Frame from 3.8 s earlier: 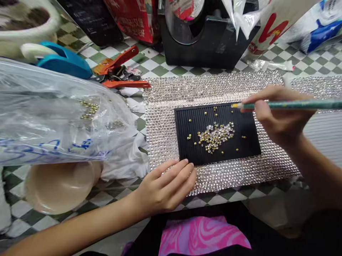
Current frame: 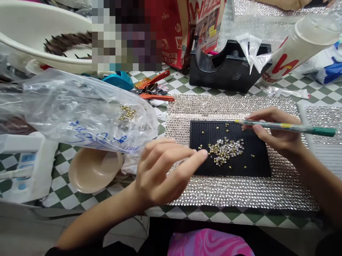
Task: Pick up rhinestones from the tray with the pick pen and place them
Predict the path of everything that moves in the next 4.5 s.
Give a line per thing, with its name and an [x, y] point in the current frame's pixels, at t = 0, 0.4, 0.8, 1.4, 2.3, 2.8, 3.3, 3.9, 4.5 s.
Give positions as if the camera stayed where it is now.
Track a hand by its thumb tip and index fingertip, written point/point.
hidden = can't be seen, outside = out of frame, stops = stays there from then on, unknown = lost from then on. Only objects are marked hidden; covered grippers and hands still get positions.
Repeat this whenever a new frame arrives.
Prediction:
green pick pen with yellow tip: [286, 127] [283, 136] [286, 135] [292, 123] [282, 130] [287, 129] [288, 116] [284, 113] [288, 124]
left hand: [180, 158]/[201, 151] [184, 143]/[195, 138] [184, 141]/[195, 135] [183, 140]/[195, 136] [183, 140]/[194, 137] stops
right hand: [250, 128]/[247, 122] [245, 136]/[242, 132] [248, 139]/[247, 142] [253, 124]/[251, 123] [243, 136]/[242, 138] [247, 134]/[245, 136] [251, 114]/[249, 114] [251, 113]/[248, 114] [248, 128]/[245, 127]

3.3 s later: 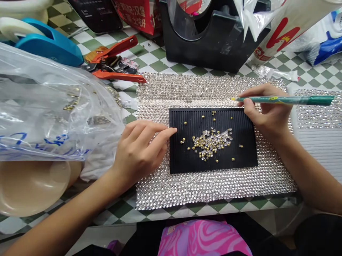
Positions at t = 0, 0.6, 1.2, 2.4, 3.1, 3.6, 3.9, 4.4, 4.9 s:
green pick pen with yellow tip: [283, 100] [279, 98] [285, 111] [295, 89] [287, 91] stops
right hand: [242, 100]/[239, 100] [241, 98]/[239, 100] [238, 116]/[234, 116] [256, 91]/[252, 92] [249, 93]/[245, 92] [248, 95]/[245, 95] stops

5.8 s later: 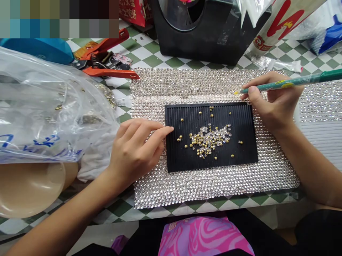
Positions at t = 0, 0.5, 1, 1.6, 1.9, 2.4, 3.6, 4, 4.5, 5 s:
green pick pen with yellow tip: [290, 83] [286, 99] [287, 97] [286, 99] [287, 98] [290, 90] [266, 111] [264, 115] [267, 113] [292, 82]
right hand: [247, 89]/[243, 91] [243, 103]/[237, 100] [242, 108]/[238, 111] [240, 110]/[236, 112] [243, 109]/[238, 111] [249, 94]/[244, 95] [225, 116]/[219, 116] [223, 119]/[217, 120] [224, 120]/[219, 119] [253, 85]/[250, 86]

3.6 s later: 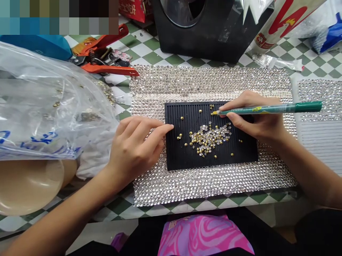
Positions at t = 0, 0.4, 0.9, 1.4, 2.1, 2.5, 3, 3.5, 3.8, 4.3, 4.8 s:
green pick pen with yellow tip: [267, 110] [265, 113] [267, 111] [294, 80] [291, 88] [264, 118] [293, 78] [289, 79] [292, 79] [291, 94] [289, 104]
right hand: [225, 115]/[220, 115] [223, 117]/[217, 118] [224, 119]/[219, 118] [254, 83]/[251, 84] [245, 96]/[240, 96] [222, 123]/[215, 125] [256, 84]/[252, 86] [251, 86]/[247, 87] [254, 86]/[249, 88] [248, 104]/[245, 108] [246, 110]/[244, 118]

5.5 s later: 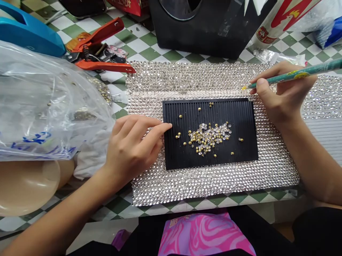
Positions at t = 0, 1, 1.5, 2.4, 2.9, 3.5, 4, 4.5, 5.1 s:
green pick pen with yellow tip: [294, 75] [286, 114] [297, 91] [295, 75] [295, 75] [295, 75] [295, 75] [322, 71] [291, 128]
right hand: [256, 82]/[252, 86] [241, 121]/[243, 131] [261, 94]/[260, 101] [260, 81]/[257, 88] [260, 83]/[258, 89] [260, 82]/[258, 88] [259, 84]/[260, 90] [302, 72]/[299, 53] [243, 131]/[237, 134]

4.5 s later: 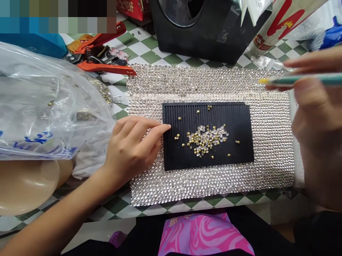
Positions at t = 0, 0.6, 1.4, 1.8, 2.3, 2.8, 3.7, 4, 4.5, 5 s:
green pick pen with yellow tip: [310, 80] [284, 131] [281, 111] [281, 117] [300, 92] [295, 81] [298, 82] stops
right hand: [292, 81]/[289, 63] [240, 133]/[233, 137] [243, 118]/[239, 114] [240, 124]/[236, 125] [266, 93]/[264, 93] [255, 88]/[252, 87] [256, 87]/[253, 88] [257, 87]/[254, 86] [255, 87]/[253, 86] [254, 88]/[251, 86]

